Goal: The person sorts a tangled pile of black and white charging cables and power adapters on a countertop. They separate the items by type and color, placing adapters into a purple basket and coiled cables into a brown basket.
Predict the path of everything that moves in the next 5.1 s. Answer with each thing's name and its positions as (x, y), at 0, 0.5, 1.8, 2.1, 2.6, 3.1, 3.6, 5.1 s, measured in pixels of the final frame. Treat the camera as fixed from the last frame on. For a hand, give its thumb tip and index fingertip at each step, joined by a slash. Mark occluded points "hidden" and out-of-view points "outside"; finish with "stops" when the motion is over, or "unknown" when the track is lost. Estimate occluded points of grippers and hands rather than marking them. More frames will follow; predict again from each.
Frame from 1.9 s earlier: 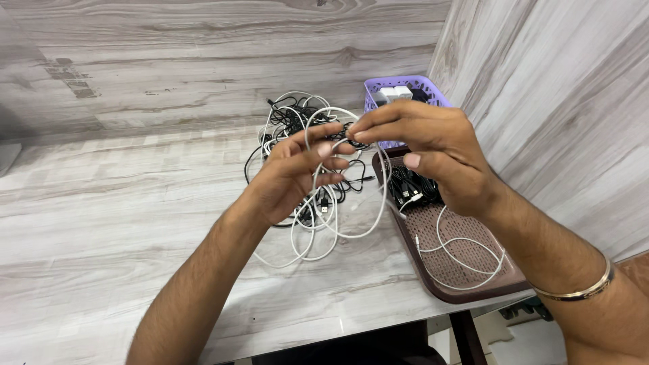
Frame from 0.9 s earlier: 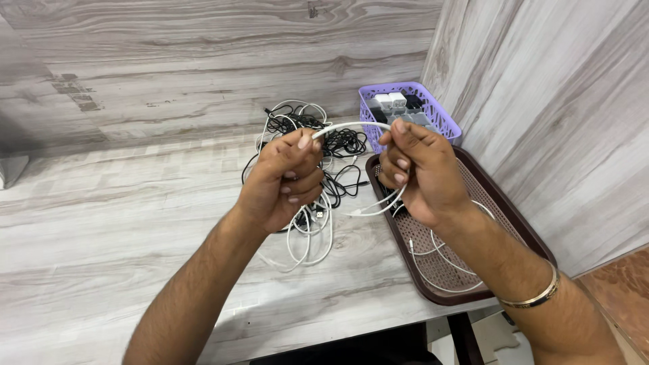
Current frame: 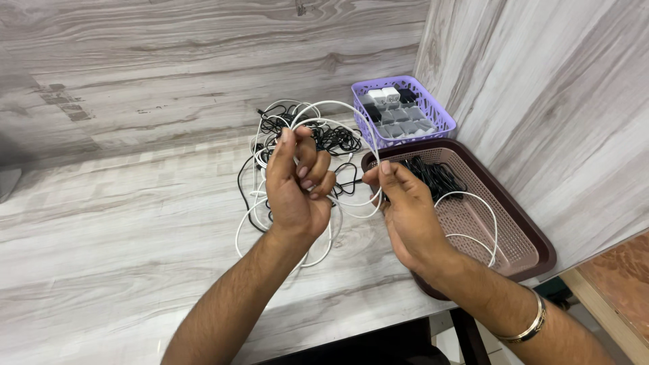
coiled white charging cable: (337, 157) (340, 164) (348, 158) (355, 157) (450, 198) (456, 243) (455, 237) (438, 237)
left hand: (279, 133)/(306, 136) (274, 131)/(326, 130) (303, 133)/(310, 164) (302, 134)/(313, 167) (425, 183)/(415, 206) (458, 237)/(456, 182) (405, 231)/(425, 217) (372, 282)/(379, 269)
right hand: (387, 167)/(369, 177) (385, 182)/(371, 186) (370, 271)/(354, 239) (402, 231)/(396, 218) (476, 206)/(482, 183) (462, 245)/(476, 210) (479, 220)/(488, 188) (452, 266)/(456, 270)

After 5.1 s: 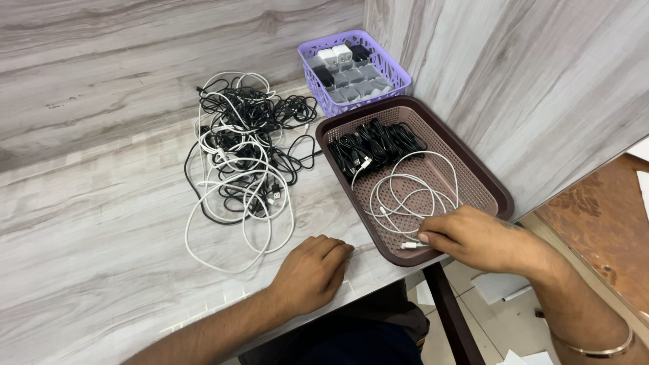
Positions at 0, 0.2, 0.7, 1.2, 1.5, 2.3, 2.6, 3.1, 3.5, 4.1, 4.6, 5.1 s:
long loose white cable: (240, 211) (240, 211) (240, 211) (240, 211) (236, 217) (224, 219) (220, 207) (202, 205) (203, 208) (202, 210) (191, 216) (167, 223)
bundled black cable: hidden hidden hidden hidden hidden (207, 134) (207, 134) (207, 134) (216, 144) (213, 134) (370, 106) (397, 137)
left hand: (343, 265)/(348, 250) (345, 264)/(349, 249) (340, 264)/(343, 247) (291, 253)/(277, 239) (285, 259)/(272, 249) (280, 250)/(259, 249) (263, 233)/(248, 229) (230, 224)/(221, 223) (243, 222)/(233, 220) (240, 221)/(230, 219) (283, 220)/(273, 223) (338, 207)/(329, 204)
right hand: (422, 238)/(426, 240) (417, 245)/(424, 248) (410, 243)/(429, 245) (380, 241)/(391, 237) (323, 245)/(325, 230) (292, 147)/(285, 147) (279, 144)/(269, 140) (283, 141)/(286, 141) (210, 138)/(213, 133) (206, 134)/(220, 125) (375, 118)/(385, 105) (398, 145)/(400, 135)

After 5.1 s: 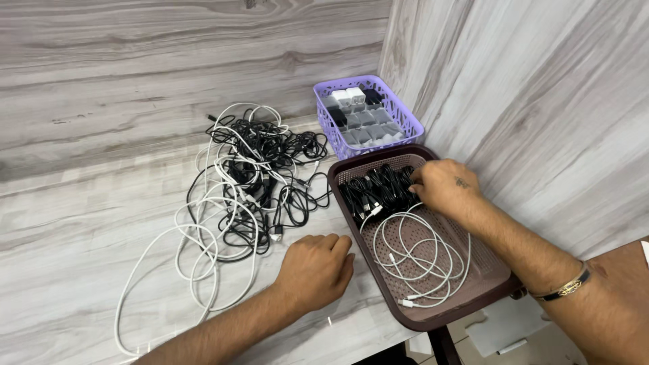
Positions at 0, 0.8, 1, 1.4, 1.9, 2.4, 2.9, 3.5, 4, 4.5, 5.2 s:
bundled black cable: hidden (266, 197) (257, 196) (255, 195) (342, 160) (398, 147) (422, 151) (432, 181) hidden hidden (423, 184)
bundled black cable: hidden hidden hidden hidden (257, 172) (259, 183) (285, 173) (354, 156) (433, 188) (421, 194) (416, 186)
left hand: (348, 255)/(338, 251) (274, 241)/(266, 223) (272, 238)/(250, 229) (256, 229)/(238, 237) (267, 195)/(251, 189) (247, 195)/(238, 185) (272, 167)/(263, 180) (348, 164)/(333, 158) (429, 192)/(406, 171) (338, 204)/(339, 174) (267, 237)/(257, 227)
right hand: (410, 190)/(412, 179) (275, 191)/(265, 189) (269, 192)/(258, 189) (269, 195)/(264, 183) (337, 156)/(349, 155) (395, 160)/(408, 156) (415, 161)/(432, 159) (423, 174)/(433, 161) (423, 162)/(431, 158) (398, 173)/(399, 166) (265, 182)/(260, 181)

